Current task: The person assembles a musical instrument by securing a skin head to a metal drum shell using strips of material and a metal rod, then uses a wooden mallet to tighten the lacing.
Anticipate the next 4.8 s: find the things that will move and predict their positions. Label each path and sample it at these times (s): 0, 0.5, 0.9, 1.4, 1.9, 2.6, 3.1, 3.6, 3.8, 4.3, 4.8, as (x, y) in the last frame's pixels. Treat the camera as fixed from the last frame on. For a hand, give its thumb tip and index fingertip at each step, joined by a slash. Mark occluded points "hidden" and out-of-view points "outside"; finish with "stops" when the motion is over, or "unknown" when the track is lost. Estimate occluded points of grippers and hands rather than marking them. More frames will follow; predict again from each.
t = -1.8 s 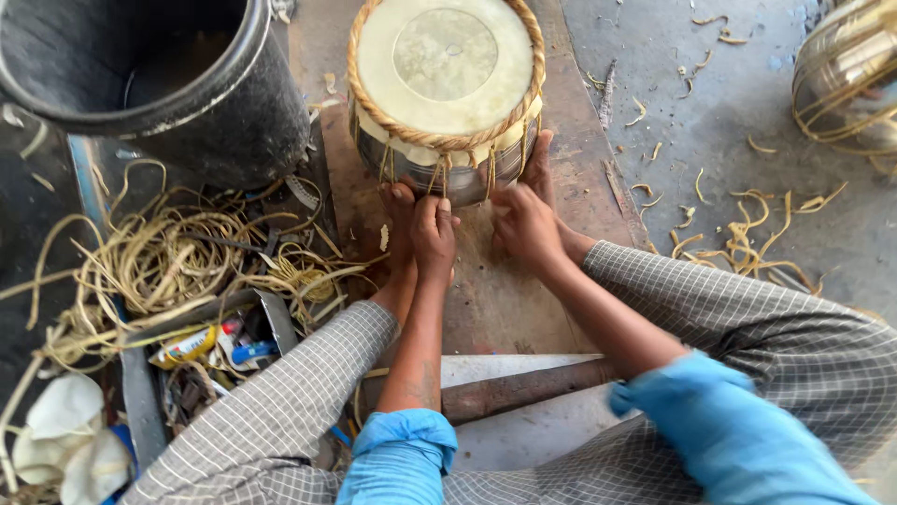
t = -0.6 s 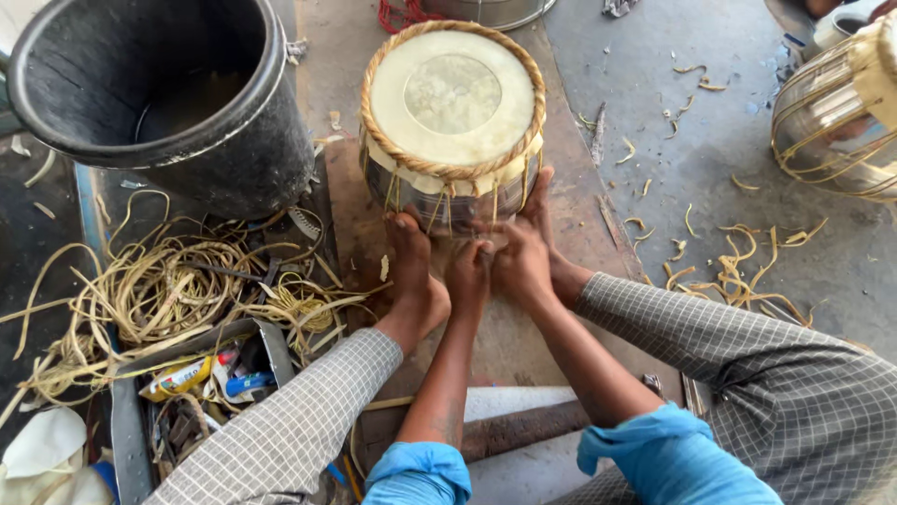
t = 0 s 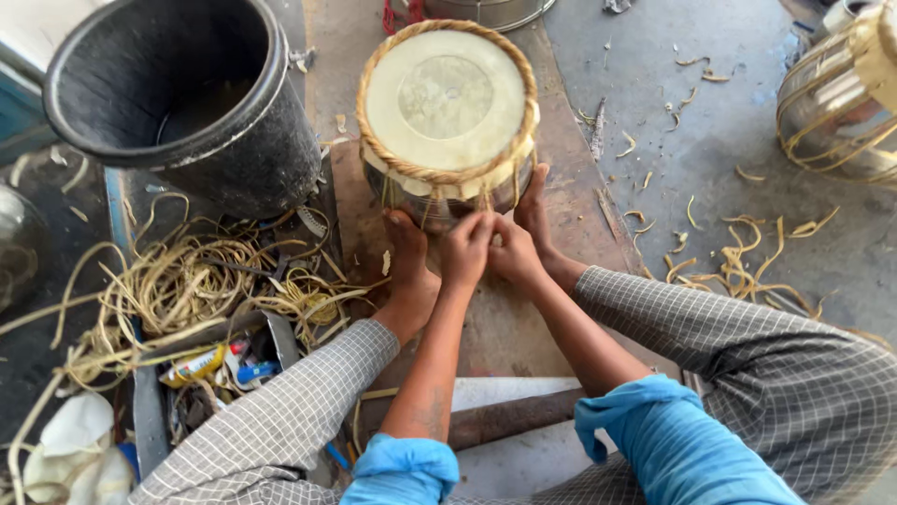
metal drum with skin head and rawhide lacing: (448, 123) (449, 106) (434, 122) (437, 113) (438, 111) (453, 113) (445, 101) (440, 108) (443, 98) (443, 106) (445, 105)
dark wooden mallet stick: (540, 412) (540, 412) (525, 415) (535, 408) (535, 408) (535, 408) (535, 408) (535, 408) (535, 408) (575, 362) (522, 117)
left hand: (480, 212)/(483, 207) (465, 128)/(474, 147) (434, 211)/(450, 219) (436, 214)/(442, 222) (442, 210)/(441, 215) (449, 219)/(446, 218) (466, 221)/(466, 221) (469, 206)/(487, 217) (456, 191)/(464, 222) (437, 203)/(456, 236) (449, 211)/(443, 197)
right hand: (481, 233)/(480, 215) (476, 216)/(457, 180) (547, 429)/(522, 393) (487, 254)/(488, 248) (472, 195)/(488, 190) (483, 211)/(481, 223) (476, 189)/(485, 175) (483, 259)/(477, 232) (543, 381)/(518, 347) (595, 384)/(571, 345) (518, 184)/(516, 107)

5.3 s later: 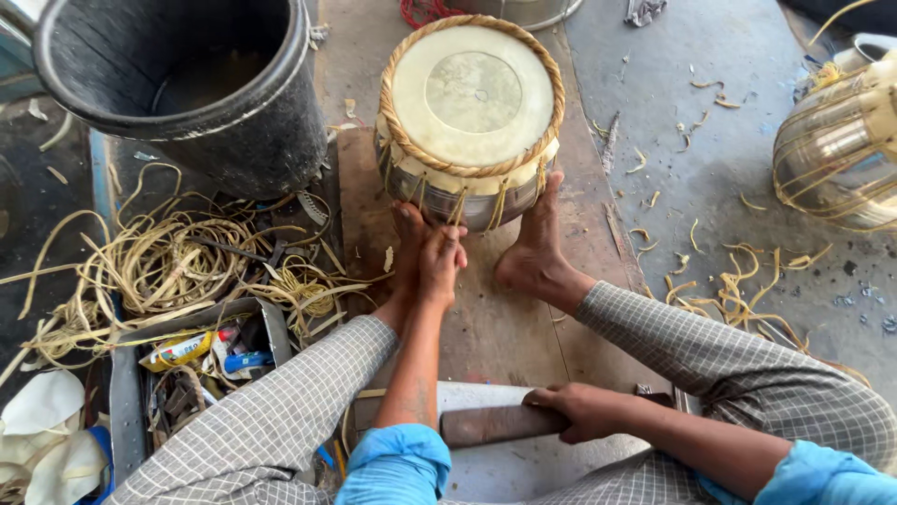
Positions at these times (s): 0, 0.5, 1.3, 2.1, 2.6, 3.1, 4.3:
metal drum with skin head and rawhide lacing: (469, 122) (469, 120) (476, 139) (480, 134) (469, 130) (456, 104) (462, 117)
left hand: (455, 230)/(467, 239) (467, 232)/(466, 240) (488, 252)/(483, 249) (462, 240)/(463, 233) (463, 227)/(477, 252) (438, 138)/(445, 152) (467, 91)/(476, 106)
right hand: (564, 439)/(528, 400) (482, 223)/(497, 217) (499, 245)/(496, 251) (488, 255)/(490, 247) (522, 305)/(515, 297) (495, 175)/(498, 154) (486, 224)/(489, 221)

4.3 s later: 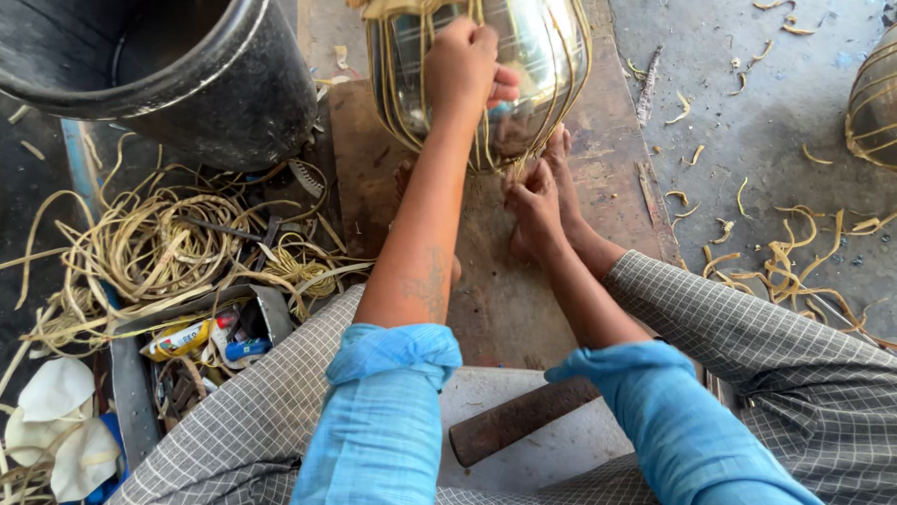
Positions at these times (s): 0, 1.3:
left hand: (483, 29)/(495, 48) (505, 25)/(517, 43)
right hand: (508, 196)/(511, 192) (513, 180)/(518, 172)

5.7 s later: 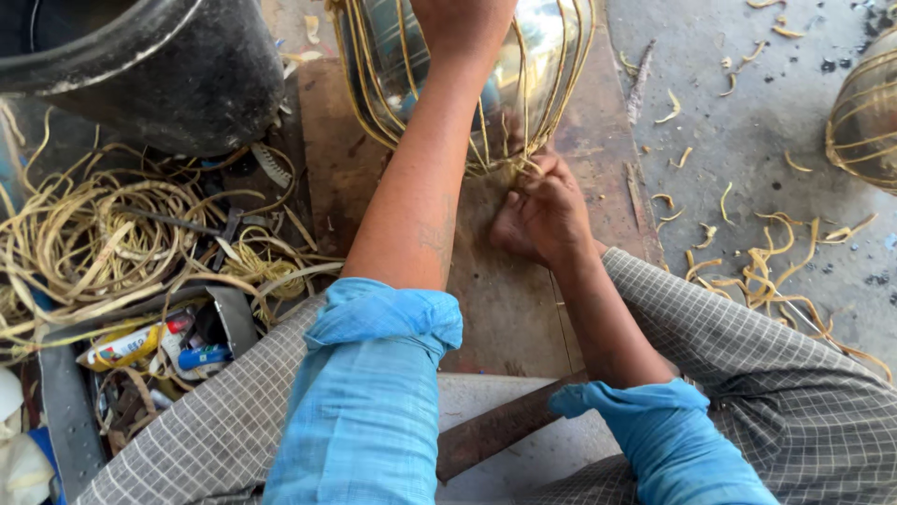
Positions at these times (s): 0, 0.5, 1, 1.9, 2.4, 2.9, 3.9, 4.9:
metal drum with skin head and rawhide lacing: (469, 59) (465, 57) (461, 55) (478, 107) (494, 107) (481, 93) (491, 77) (527, 22)
right hand: (536, 179)/(543, 172) (628, 160)/(628, 160) (499, 170)/(499, 178) (470, 338)/(473, 334) (466, 339)/(479, 340) (480, 362)/(491, 361) (479, 181)/(466, 165) (476, 149)/(495, 122)

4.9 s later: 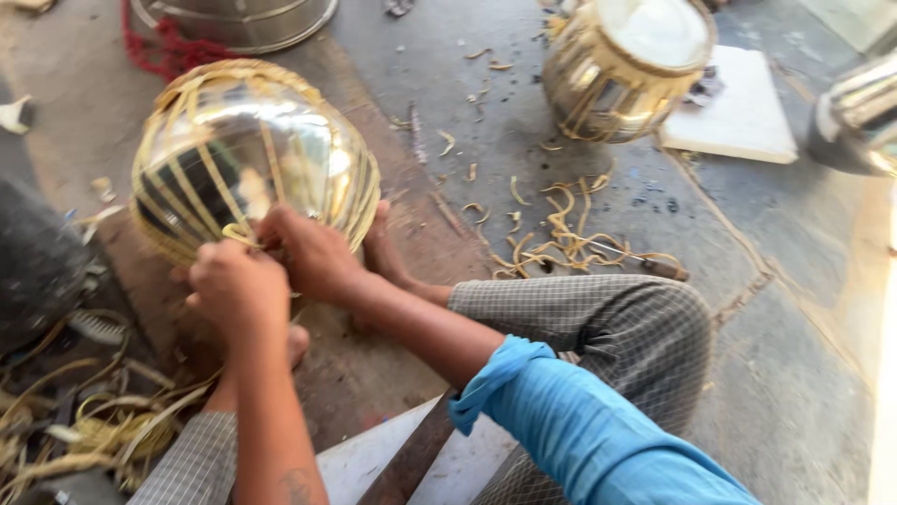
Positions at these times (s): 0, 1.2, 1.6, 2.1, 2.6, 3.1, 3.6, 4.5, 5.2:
metal drum with skin head and rawhide lacing: (255, 166) (253, 156) (251, 222) (266, 203) (269, 211) (250, 228) (265, 230) (271, 223) (279, 220)
dark wooden mallet stick: (428, 442) (428, 442) (428, 442) (428, 442) (428, 442) (428, 442) (428, 442) (428, 442) (461, 446)
left hand: (251, 254)/(248, 258) (282, 317)/(283, 313) (268, 308)/(279, 325) (275, 309)/(288, 332) (332, 319)/(335, 340) (342, 342)/(336, 351) (293, 337)/(226, 336) (343, 319)/(339, 319) (303, 315)/(297, 323)
right hand: (264, 262)/(269, 237) (270, 240)/(261, 219) (269, 269)/(256, 261) (302, 305)/(311, 306) (445, 175)/(444, 147) (306, 210)/(304, 197) (338, 291)/(349, 284) (344, 338)/(352, 324) (491, 440)/(463, 422)

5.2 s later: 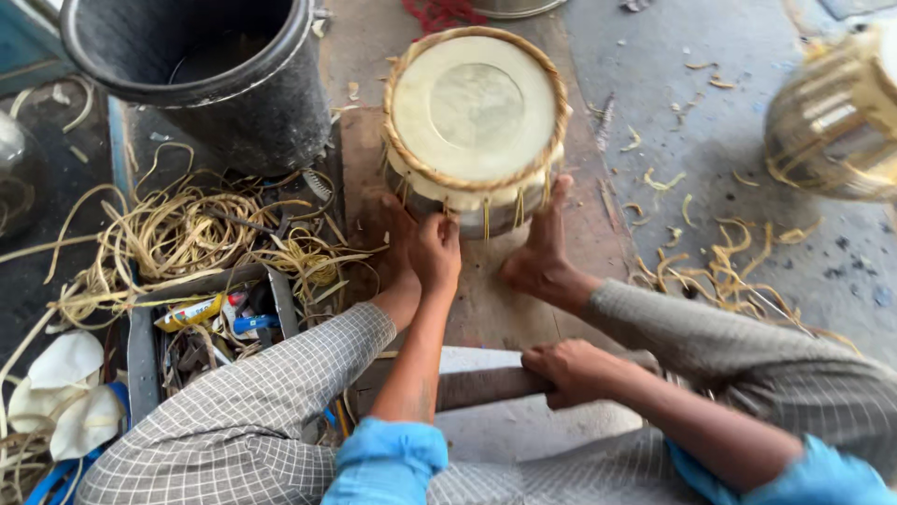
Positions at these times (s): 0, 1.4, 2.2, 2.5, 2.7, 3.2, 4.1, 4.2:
metal drum with skin head and rawhide lacing: (474, 132) (473, 121) (477, 112) (479, 114) (483, 111) (479, 116) (482, 105) (479, 101)
dark wooden mallet stick: (533, 380) (584, 264) (485, 176) (488, 221) (534, 314) (529, 379) stops
left hand: (456, 215)/(448, 221) (464, 203)/(475, 207) (465, 218)/(467, 217) (466, 211)/(473, 213) (467, 213)/(472, 215) (474, 213)/(471, 219) (475, 200)/(468, 205) (478, 208)/(474, 207)
right hand: (559, 394)/(541, 367) (595, 294)/(581, 261) (510, 234)/(507, 173) (489, 253)/(482, 198) (549, 347)/(530, 301) (517, 247)/(519, 235) (493, 228)/(500, 224) (495, 231)/(503, 226)

